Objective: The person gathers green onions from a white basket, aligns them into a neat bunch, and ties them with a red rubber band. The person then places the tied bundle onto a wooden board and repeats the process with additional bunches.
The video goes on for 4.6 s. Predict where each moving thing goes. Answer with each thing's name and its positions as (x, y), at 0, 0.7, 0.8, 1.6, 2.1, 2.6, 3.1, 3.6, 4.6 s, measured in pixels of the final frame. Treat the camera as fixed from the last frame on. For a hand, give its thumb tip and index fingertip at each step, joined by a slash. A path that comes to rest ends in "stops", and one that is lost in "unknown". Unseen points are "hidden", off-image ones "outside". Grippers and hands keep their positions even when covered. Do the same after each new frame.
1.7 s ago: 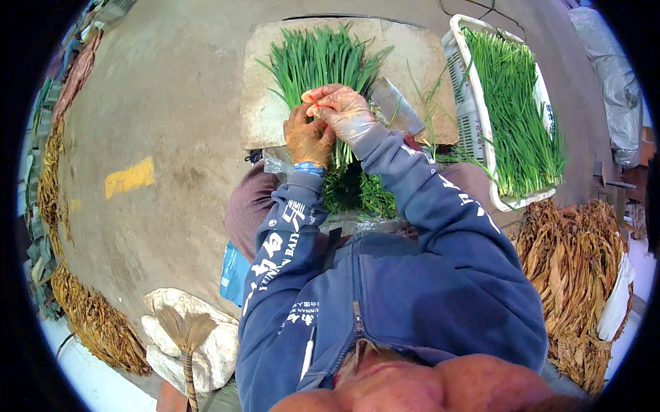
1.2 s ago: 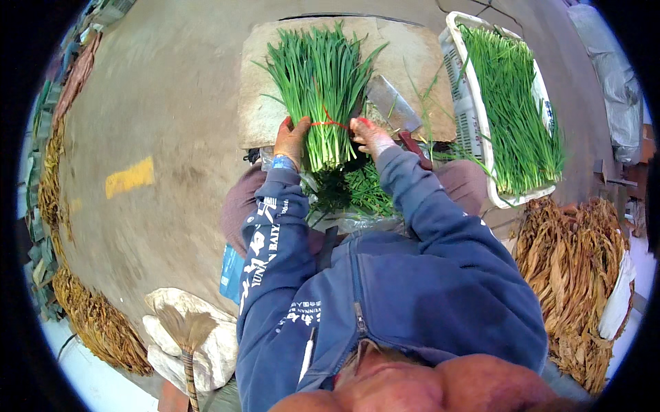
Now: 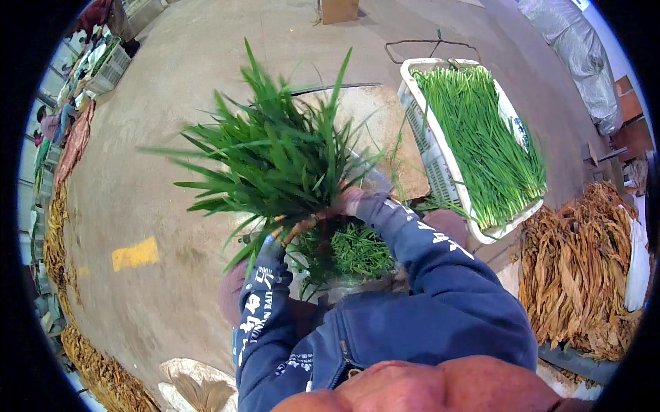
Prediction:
bunch of green onions: (284, 165) (319, 168) (311, 151) (311, 154) (328, 144) (321, 173) stops
red tie band: hidden hidden hidden (330, 234) (328, 228) (317, 199) (326, 193) (321, 197) (318, 196)
left hand: (308, 224)/(300, 202) (321, 221)/(307, 193) (325, 220)/(311, 191) (341, 219)/(316, 185) (334, 227)/(317, 197) (296, 217)/(299, 203) (300, 223)/(297, 226) (302, 232)/(298, 229) (297, 262)/(295, 260)
right hand: (310, 210)/(295, 189) (345, 164)/(335, 162) (347, 165)/(336, 163) (355, 165)/(341, 166) (347, 161)/(327, 160) (331, 192)/(309, 199) (338, 195)/(318, 200) stops

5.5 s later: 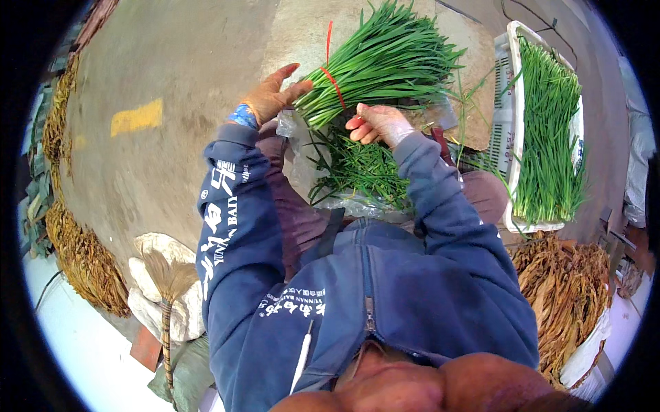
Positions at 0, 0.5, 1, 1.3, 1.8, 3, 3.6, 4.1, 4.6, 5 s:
bunch of green onions: (373, 67) (391, 53) (390, 54) (395, 53) (386, 65) (292, 93) (308, 72) (302, 71) stops
cleaver with red handle: (437, 115) (437, 115) (437, 115) (437, 115) (437, 115) (437, 115) (438, 97) (437, 87) (406, 75) (390, 76)
red tie band: (334, 84) (331, 75) (342, 71) (341, 80) (342, 93) hidden hidden hidden hidden hidden
left hand: (309, 87)/(296, 67) (340, 110)/(313, 63) (345, 109)/(317, 64) (347, 109)/(322, 62) (346, 101)/(322, 72) (324, 118)/(331, 119) (352, 101)/(347, 41) (346, 96)/(338, 56) (349, 98)/(330, 66) (348, 94)/(334, 69)
right hand: (359, 103)/(352, 123) (319, 59)/(329, 58) (342, 45)/(339, 45) (349, 50)/(343, 52) (351, 145)/(348, 146) (323, 80)/(323, 68) (428, 143)/(448, 118) (422, 131)/(427, 109) (394, 133)/(399, 108) (384, 135)/(389, 113)

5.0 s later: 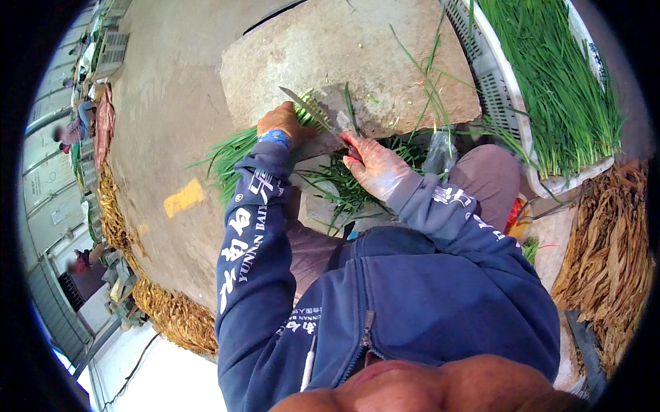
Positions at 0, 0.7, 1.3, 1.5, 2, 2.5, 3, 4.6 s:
bunch of green onions: (263, 134) (266, 133) (265, 135) (266, 144) (273, 113) (273, 119) (195, 198) (278, 250)
cleaver with red handle: (315, 113) (318, 104) (327, 79) (333, 77) (307, 87) (313, 61) (342, 138) (306, 334)
red tie band: hidden hidden hidden (261, 107) (259, 82) (264, 76) (199, 194) (226, 230)
left hand: (312, 132)/(291, 115) (311, 133)/(291, 111) (314, 134)/(284, 103) (314, 149)/(275, 113) (277, 133)/(267, 96) (283, 136)/(261, 100) (200, 230)/(180, 181) (226, 255)/(231, 216)
right hand: (348, 162)/(347, 136) (337, 143)/(344, 137) (332, 117)/(335, 118) (345, 120)/(350, 114) (326, 123)/(333, 127) (331, 92)/(339, 84) (387, 127)/(383, 111) (284, 274)/(266, 263)

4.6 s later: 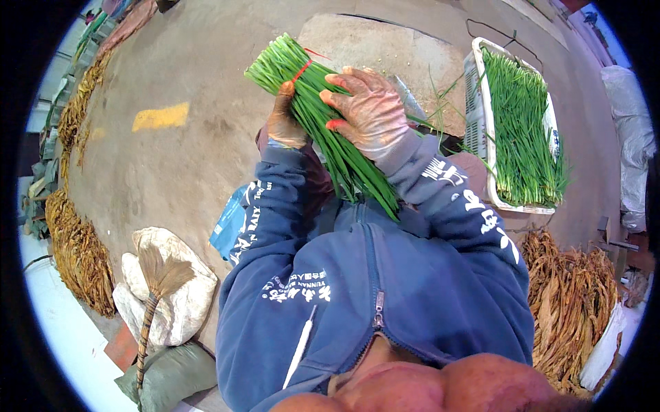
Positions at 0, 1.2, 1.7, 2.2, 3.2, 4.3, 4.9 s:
bunch of green onions: (322, 115) (286, 71) (281, 72) (257, 84) (472, 101) (509, 145) (563, 255)
red tie band: (301, 71) hidden hidden hidden (545, 106) (564, 160) (597, 271)
left hand: (286, 85)/(306, 71) (222, 103)/(247, 82) (218, 105)/(240, 84) (220, 108)/(241, 84) (522, 183)/(538, 122) (385, 151)/(389, 143) (341, 148)/(343, 145)
right hand: (333, 120)/(333, 97) (432, 126)/(429, 115) (419, 118)/(417, 94) (405, 121)/(400, 98) (512, 145)/(489, 106) (547, 186)/(543, 165) (575, 270)/(581, 262)

